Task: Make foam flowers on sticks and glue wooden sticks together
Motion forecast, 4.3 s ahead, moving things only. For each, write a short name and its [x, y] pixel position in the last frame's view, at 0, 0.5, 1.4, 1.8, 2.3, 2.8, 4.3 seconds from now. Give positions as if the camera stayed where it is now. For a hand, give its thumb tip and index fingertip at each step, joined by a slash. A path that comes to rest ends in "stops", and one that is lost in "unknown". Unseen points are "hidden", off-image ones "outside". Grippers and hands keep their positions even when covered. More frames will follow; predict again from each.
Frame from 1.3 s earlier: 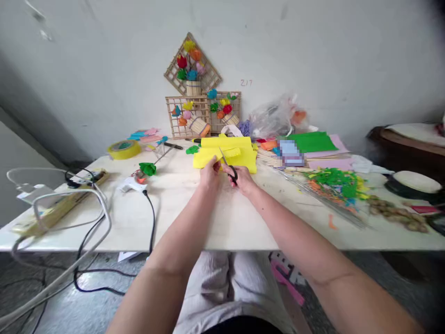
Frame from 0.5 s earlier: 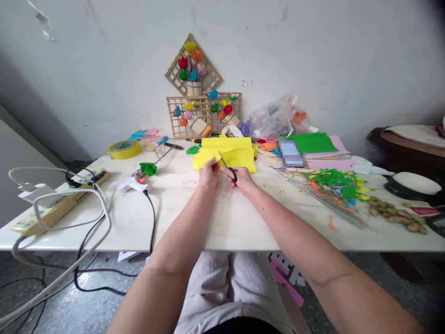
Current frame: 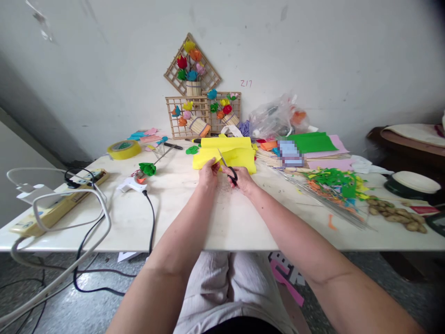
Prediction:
black-handled scissors: [228, 169] [228, 169] [229, 180] [233, 182] stops
small folded yellow piece: [211, 159] [210, 159] [198, 158] [200, 158] [206, 162] [208, 153] [231, 167]
left hand: [214, 159]/[211, 158] [215, 159]/[211, 158] [201, 155]/[201, 154] [204, 155]/[203, 154] [218, 158]/[217, 154] [211, 150]/[212, 148] [221, 144]/[223, 141]
right hand: [221, 166]/[223, 173] [221, 166]/[226, 174] [231, 193]/[231, 182] [239, 181]/[234, 175] [232, 168]/[230, 163] [246, 158]/[247, 154] [233, 168]/[229, 165]

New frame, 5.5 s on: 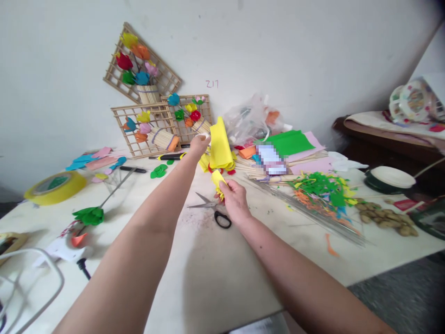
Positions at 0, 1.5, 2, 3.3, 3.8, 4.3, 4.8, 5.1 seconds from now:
black-handled scissors: [216, 209] [216, 209] [216, 209] [214, 203] [215, 203] [220, 199] [222, 193] [214, 198]
small folded yellow piece: [218, 181] [207, 195] [207, 197] [183, 184] [179, 183] [178, 182] [175, 182] [181, 185]
left hand: [213, 138]/[210, 142] [209, 201]/[207, 196] [204, 201]/[200, 200] [184, 189]/[180, 190] [181, 187]/[175, 190] [179, 186]/[176, 187] [177, 188]/[173, 188] [183, 190]/[178, 190]
right hand: [219, 182]/[216, 185] [209, 193]/[210, 193] [208, 197]/[212, 199] [226, 211]/[219, 201] [225, 212]/[220, 203] [229, 208]/[224, 203] [211, 200]/[215, 201] [207, 208]/[212, 211]

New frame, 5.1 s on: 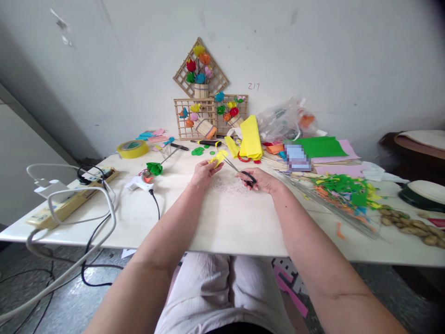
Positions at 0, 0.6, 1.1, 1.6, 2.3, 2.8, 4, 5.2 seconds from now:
black-handled scissors: [241, 173] [237, 174] [237, 174] [237, 173] [235, 173] [234, 173] [234, 172] [252, 169]
small folded yellow piece: [218, 158] [223, 159] [224, 160] [223, 159] [222, 160] [222, 160] [224, 162] [228, 162]
left hand: [219, 161]/[216, 161] [222, 164]/[219, 163] [222, 164]/[220, 163] [222, 164]/[219, 162] [220, 163]/[219, 162] [220, 163]/[218, 161] [222, 164]/[221, 162] [226, 164]/[225, 165]
right hand: [237, 176]/[239, 181] [231, 176]/[236, 180] [230, 175]/[235, 179] [230, 175]/[235, 179] [229, 175]/[232, 180] [229, 176]/[233, 181] [229, 174]/[232, 179] [249, 161]/[249, 169]

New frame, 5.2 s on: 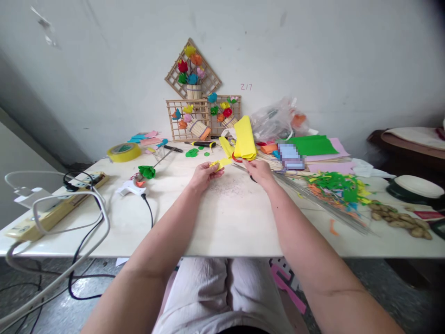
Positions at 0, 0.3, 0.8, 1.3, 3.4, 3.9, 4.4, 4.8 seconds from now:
black-handled scissors: [246, 170] [263, 173] stops
small folded yellow piece: [222, 163] [231, 168] [233, 168] [233, 169] [232, 171] [233, 171] [234, 168] [235, 168]
green flower on a stick: [147, 172] [147, 172] [147, 172] [147, 172] [147, 172] [139, 170] [179, 170] [211, 170]
left hand: [220, 165]/[219, 166] [227, 171]/[224, 171] [225, 171]/[223, 171] [227, 171]/[224, 173] [204, 163]/[203, 161] [167, 166]/[164, 161] unknown
right hand: [243, 161]/[244, 170] [230, 171]/[232, 173] [232, 172]/[232, 174] [234, 173]/[235, 175] [231, 175]/[232, 181] [232, 176]/[233, 181] [233, 173]/[233, 177] [234, 173]/[233, 176]

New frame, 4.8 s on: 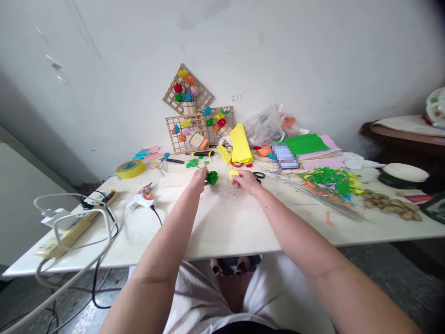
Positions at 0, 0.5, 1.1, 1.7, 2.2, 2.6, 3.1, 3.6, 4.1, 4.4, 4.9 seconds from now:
green flower on a stick: [211, 177] [205, 184] stops
left hand: [208, 167]/[208, 171] [217, 166]/[211, 170] [233, 179]/[229, 178] [239, 173]/[233, 173] [235, 165]/[232, 170] [240, 174]/[232, 175] [234, 169]/[229, 174] [233, 170]/[227, 168] [237, 174]/[231, 175] stops
right hand: [233, 178]/[232, 181] [230, 180]/[231, 183] [230, 182]/[232, 184] [232, 168]/[235, 170] [235, 167]/[238, 169] [235, 168]/[238, 169] [234, 169]/[237, 171] stops

